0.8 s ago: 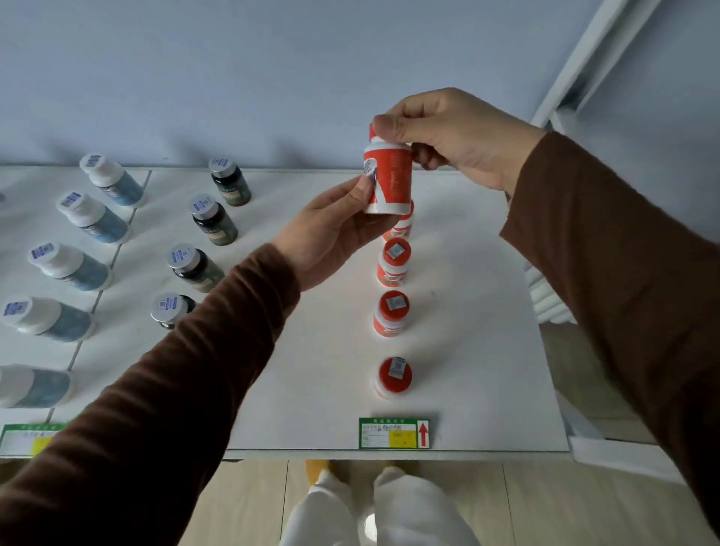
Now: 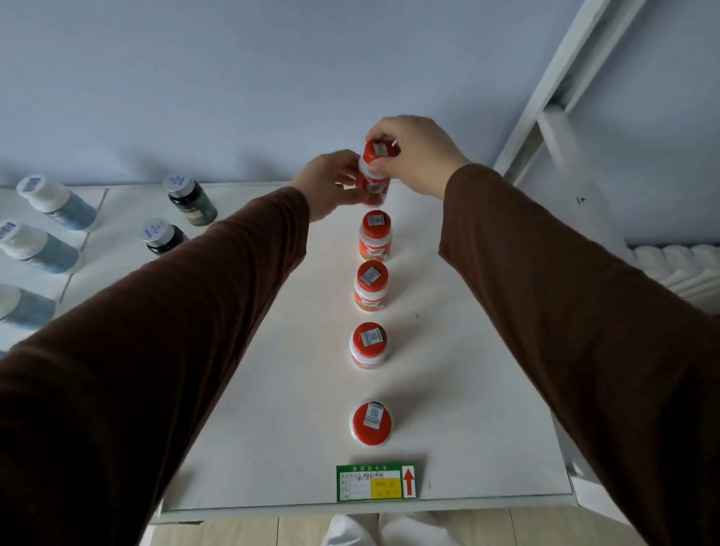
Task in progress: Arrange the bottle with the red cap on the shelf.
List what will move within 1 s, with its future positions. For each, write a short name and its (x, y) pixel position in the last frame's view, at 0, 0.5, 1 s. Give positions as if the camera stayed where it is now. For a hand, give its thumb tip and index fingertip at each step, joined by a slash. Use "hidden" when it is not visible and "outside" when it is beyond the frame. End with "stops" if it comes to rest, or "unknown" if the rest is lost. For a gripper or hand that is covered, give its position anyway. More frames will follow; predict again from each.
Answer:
red and white bottle with red cap: (376, 171) (373, 193) (370, 196)
left hand: (366, 199)/(367, 175) (350, 208)/(353, 182) (327, 215)/(327, 189)
right hand: (371, 167)/(370, 143) (365, 191)/(368, 170) (360, 189)/(362, 158)

